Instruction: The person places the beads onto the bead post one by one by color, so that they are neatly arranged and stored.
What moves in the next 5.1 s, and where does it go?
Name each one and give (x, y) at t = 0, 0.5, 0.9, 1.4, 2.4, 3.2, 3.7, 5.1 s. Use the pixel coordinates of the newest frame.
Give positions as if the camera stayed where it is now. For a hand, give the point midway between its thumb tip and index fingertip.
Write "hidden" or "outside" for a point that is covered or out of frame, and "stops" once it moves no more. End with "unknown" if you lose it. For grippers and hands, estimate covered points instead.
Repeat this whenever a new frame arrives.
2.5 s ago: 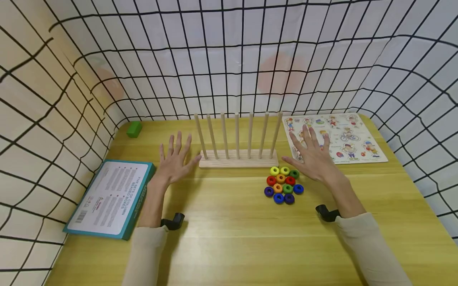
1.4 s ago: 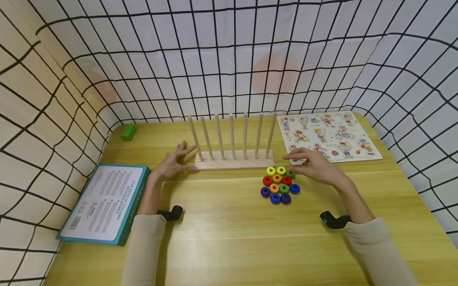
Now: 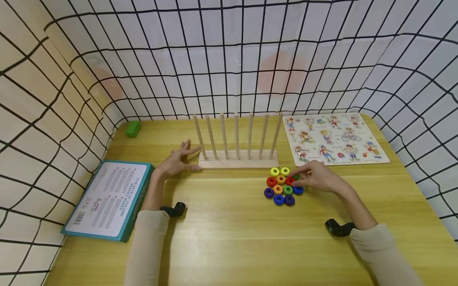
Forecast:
red ring bead: (290, 181) (290, 182) (289, 182) (293, 168) (256, 120) (198, 112) (195, 115) (205, 158)
right hand: (293, 181) (291, 183) (291, 183) (296, 168) (257, 121) (198, 114) (195, 116) (270, 149)

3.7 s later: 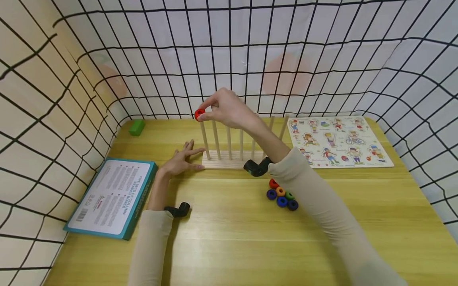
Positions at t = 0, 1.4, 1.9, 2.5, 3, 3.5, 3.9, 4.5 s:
red ring bead: (200, 114) (209, 158) stops
red ring bead: (273, 184) (273, 184) (273, 184) (271, 183) (270, 183) (267, 183) (264, 183) (262, 181)
right hand: (201, 116) (276, 150) (280, 178) (273, 182) (274, 183) (270, 184) (267, 183) (265, 181)

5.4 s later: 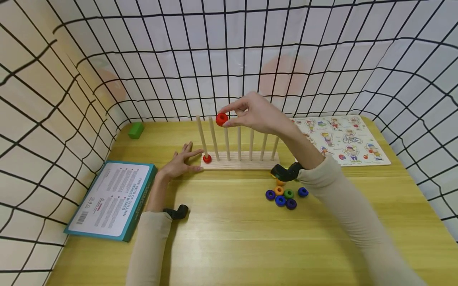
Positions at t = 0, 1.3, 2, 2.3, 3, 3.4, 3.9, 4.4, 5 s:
red ring bead: (222, 119) (198, 119) (207, 155) stops
yellow ring bead: (286, 171) (286, 171) (286, 171) (286, 171) (286, 171) (287, 172) (286, 172) (290, 171) (305, 132)
right hand: (224, 121) (198, 118) (253, 135) (280, 158) (290, 172) (288, 174) (288, 173) (292, 171) (308, 131)

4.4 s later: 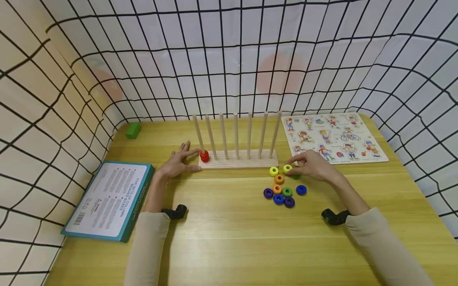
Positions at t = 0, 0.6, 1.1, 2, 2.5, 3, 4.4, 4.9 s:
yellow ring bead: (288, 169) (302, 130) (282, 105) (208, 112) (205, 114) (205, 117) (216, 158) (216, 158)
right hand: (290, 169) (305, 129) (288, 104) (212, 113) (207, 114) (207, 115) (280, 167) (276, 170)

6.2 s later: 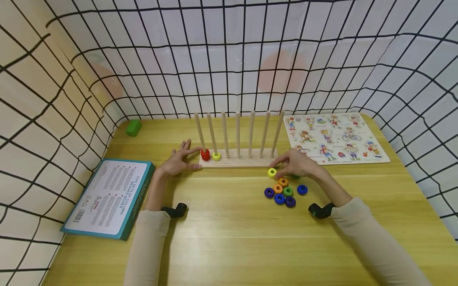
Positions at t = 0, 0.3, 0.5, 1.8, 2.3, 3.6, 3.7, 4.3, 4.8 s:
yellow ring bead: (272, 172) (272, 174) (272, 172) (218, 112) (208, 112) (217, 153) stops
right hand: (275, 173) (274, 174) (275, 173) (221, 113) (210, 113) (265, 130) (275, 138) (289, 180) (285, 181)

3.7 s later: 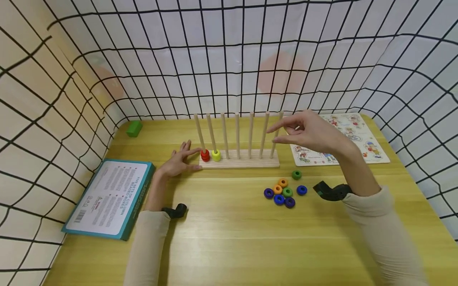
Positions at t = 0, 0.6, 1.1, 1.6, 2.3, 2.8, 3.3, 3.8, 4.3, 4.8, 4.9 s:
orange ring bead: (283, 183) (283, 183) (282, 182) (288, 181) (292, 169) (285, 135) (240, 111) (224, 110) stops
right hand: (273, 138) (288, 180) (284, 181) (290, 182) (292, 167) (288, 135) (243, 113) (227, 112) (223, 114) stops

